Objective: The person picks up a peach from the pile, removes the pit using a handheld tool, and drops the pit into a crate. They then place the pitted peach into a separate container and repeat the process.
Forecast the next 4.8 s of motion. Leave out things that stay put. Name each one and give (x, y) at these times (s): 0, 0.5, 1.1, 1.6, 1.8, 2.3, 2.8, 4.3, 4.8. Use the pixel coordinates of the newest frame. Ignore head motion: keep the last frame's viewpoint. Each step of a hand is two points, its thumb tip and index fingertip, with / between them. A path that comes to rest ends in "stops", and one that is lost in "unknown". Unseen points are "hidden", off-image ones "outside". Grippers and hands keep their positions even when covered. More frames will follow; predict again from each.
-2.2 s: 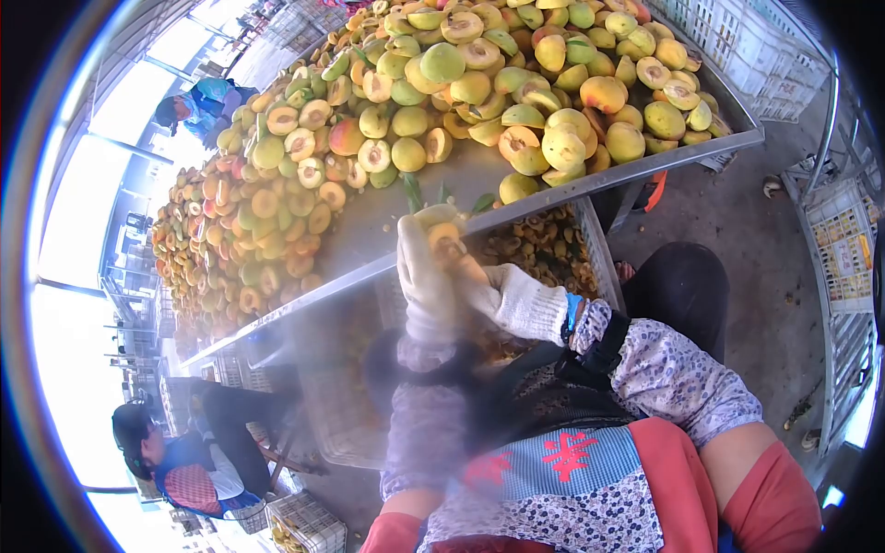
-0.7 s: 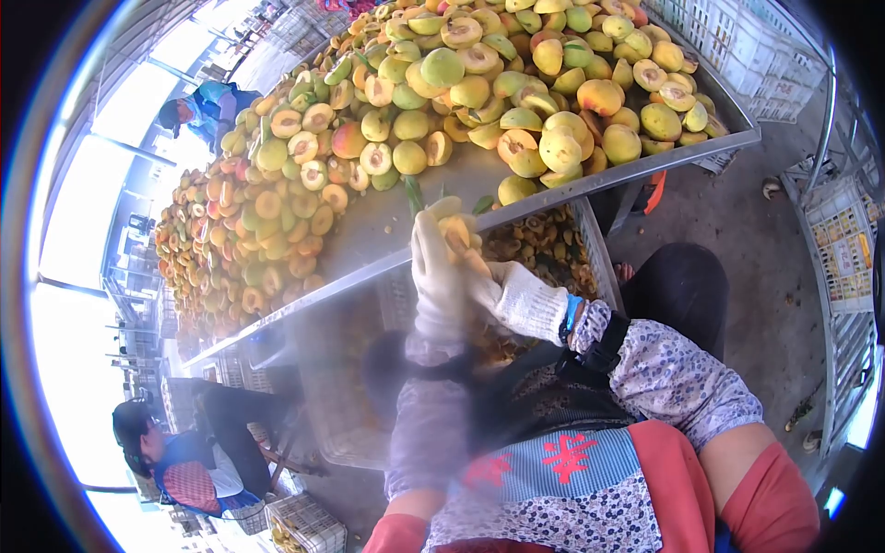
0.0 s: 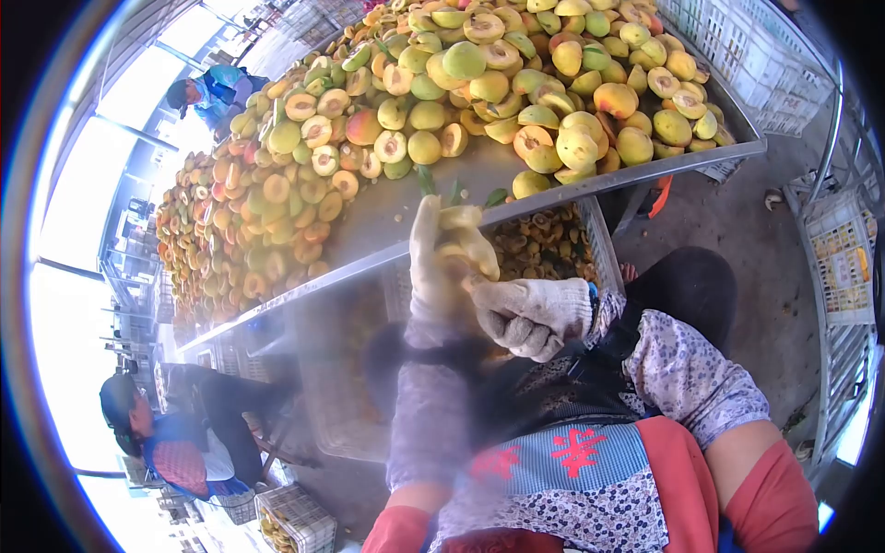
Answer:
wooden-handled pitting tool: (472, 285) (501, 270) (542, 162) (546, 160) (533, 166) (491, 189) (464, 229) (459, 247) (459, 251)
yellow-green peach half: (425, 148) (425, 148) (425, 148) (425, 148) (425, 148) (433, 167) (436, 219) (438, 223) (437, 231)
greenish peach half: hidden hidden hidden hidden hidden hidden (434, 190) (376, 220) (376, 220)
green leaves: (427, 182) (427, 182) (469, 228) (516, 280) hidden hidden hidden hidden hidden
left hand: (433, 207)/(476, 220) (323, 268)/(316, 270) (510, 185)/(501, 187) (485, 222)/(491, 210) (428, 172)/(413, 165) (435, 148)/(439, 151) (392, 176)/(443, 186) (410, 195)/(419, 193) (422, 195)/(438, 201)
right hand: (473, 290)/(511, 333) (502, 287)/(522, 278) (535, 191)/(538, 190) (541, 196)/(538, 177) (527, 195)/(528, 186) (490, 216)/(500, 210) (471, 250)/(487, 238) (446, 264)/(446, 282) (451, 267)/(455, 272)

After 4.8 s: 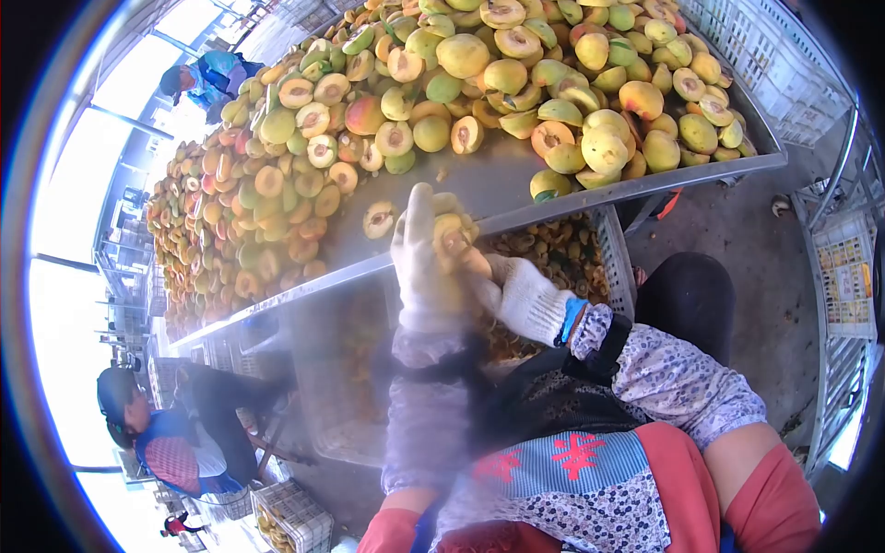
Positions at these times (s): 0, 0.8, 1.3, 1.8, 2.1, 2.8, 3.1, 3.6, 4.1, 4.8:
wooden-handled pitting tool: (473, 259) (483, 266) (487, 273) (504, 285) (501, 278) (502, 291) (494, 303) (491, 270) (493, 223) (492, 243)
yellow-green peach half: (452, 238) (466, 239) (473, 248) (494, 258) (487, 249) (495, 266) (442, 254) hidden hidden hidden
greenish peach half: (380, 220) (380, 220) (380, 220) (380, 220) (380, 220) (380, 220) (380, 220) (380, 220) (462, 200) (472, 223)
left hand: (437, 198)/(453, 203) (430, 191)/(470, 210) (448, 190)/(484, 217) (501, 228)/(511, 218) (456, 201)/(490, 225) (476, 203)/(511, 233) (398, 209)/(417, 222) (348, 225)/(332, 218) (438, 181)/(460, 178) (426, 189)/(474, 188)
right hand: (465, 277)/(467, 280) (475, 286)/(480, 324) (484, 282)/(503, 331) (491, 299)/(525, 340) (490, 293)/(509, 334) (493, 303)/(525, 346) (491, 322)/(506, 308) (497, 293)/(516, 281) (487, 246)/(492, 238) (494, 263)/(512, 261)

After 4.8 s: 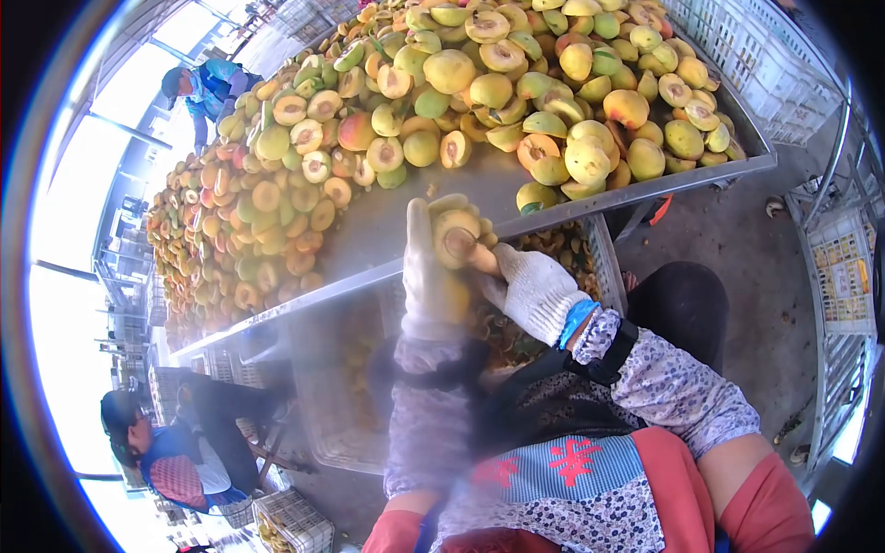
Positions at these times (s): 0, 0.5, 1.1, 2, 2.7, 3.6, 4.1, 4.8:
wooden-handled pitting tool: (478, 256) (486, 260) (490, 263) (480, 290) (492, 307) (528, 268) (481, 257) (479, 273)
greenish peach half: (456, 238) (469, 244) (468, 246) (460, 268) (422, 265) hidden hidden hidden
pale yellow peach half: (586, 162) (586, 162) (586, 162) (586, 162) (586, 162) (502, 158) (453, 245) (459, 251)
left hand: (412, 206)/(459, 203) (450, 214)/(480, 213) (470, 226)/(479, 213) (462, 231)/(473, 210) (377, 221)/(405, 214) (494, 132)/(499, 120) (412, 217)/(454, 200) (436, 206)/(467, 212)
right hand: (480, 275)/(499, 272) (484, 281)/(489, 284) (487, 283)/(495, 282) (486, 299)/(497, 346) (495, 327)/(507, 316) (537, 288)/(549, 283) (478, 279)/(486, 275) (472, 291)/(481, 311)

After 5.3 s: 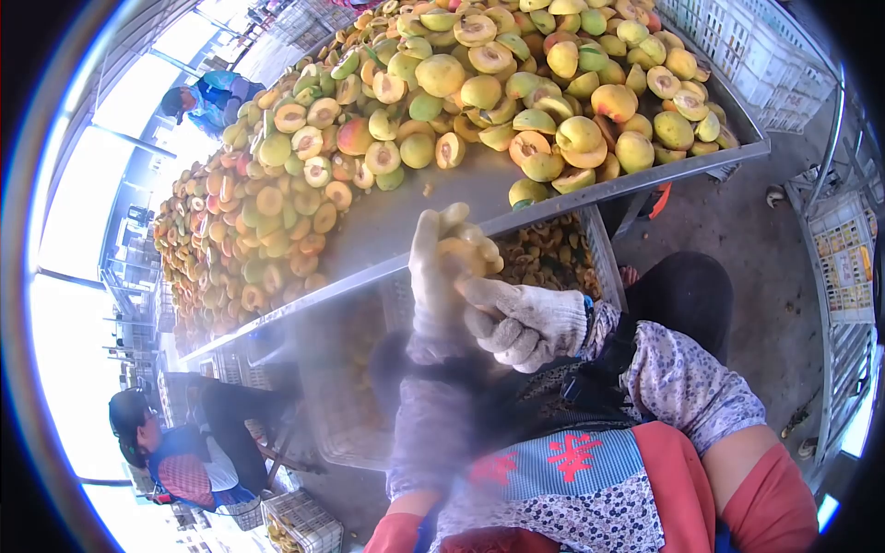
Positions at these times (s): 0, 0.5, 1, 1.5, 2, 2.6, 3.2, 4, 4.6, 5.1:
wooden-handled pitting tool: (465, 285) (500, 293) (493, 282) (486, 219) (468, 251) (467, 273) (468, 280) (463, 285) (490, 309) (515, 274)
orange peach half: (449, 151) (449, 151) (455, 143) (459, 199) (438, 241) (441, 255) (445, 261) (443, 263) (387, 290) hidden
yellow-orange peach half: (541, 166) (541, 166) (541, 166) (541, 166) (541, 166) (541, 166) (541, 166) (541, 166) (541, 166) (499, 192)
left hand: (435, 215)/(467, 213) (324, 285)/(319, 281) (468, 151)/(446, 136) (438, 174)/(449, 168) (403, 209)/(436, 208) (408, 223)/(441, 231) (420, 227)/(447, 240) (411, 230)/(445, 238) (366, 259)/(377, 260) (542, 166)/(520, 149)
right hand: (468, 284)/(482, 331) (505, 304)/(513, 302) (498, 297)/(519, 289) (484, 243)/(496, 244) (469, 270)/(492, 268) (466, 291)/(473, 288) (470, 297)/(474, 294) (459, 300)/(471, 337) (492, 329)/(507, 315) (519, 288)/(537, 281)

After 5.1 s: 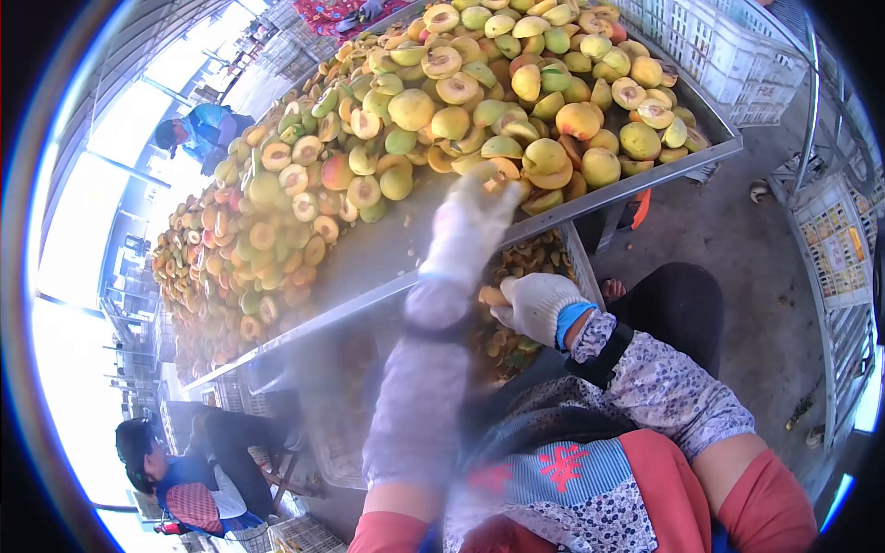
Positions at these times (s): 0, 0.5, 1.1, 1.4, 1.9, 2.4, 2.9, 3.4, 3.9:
wooden-handled pitting tool: (491, 296) (459, 267) (441, 292) (438, 296) (444, 306) (450, 302) (448, 308) (436, 320) (480, 308)
yellow-orange peach half: (470, 221) (424, 256) (418, 281) (417, 281) (421, 287) (422, 291) (427, 290) (423, 300) hidden
left hand: (506, 192)/(486, 177) (386, 222)/(425, 215) (378, 251)/(409, 248) (378, 257)/(405, 252) (379, 260)/(403, 248) (391, 246)/(429, 244) (400, 253)/(422, 244) (401, 257)/(428, 245) (305, 324)/(302, 317)
right hand: (495, 309)/(513, 301) (467, 283)/(478, 278) (437, 310)/(446, 308) (426, 311)/(426, 324) (432, 323)/(429, 325) (446, 321)/(460, 322) (437, 324)/(452, 342) (441, 329)/(463, 368) (483, 325)/(505, 316)

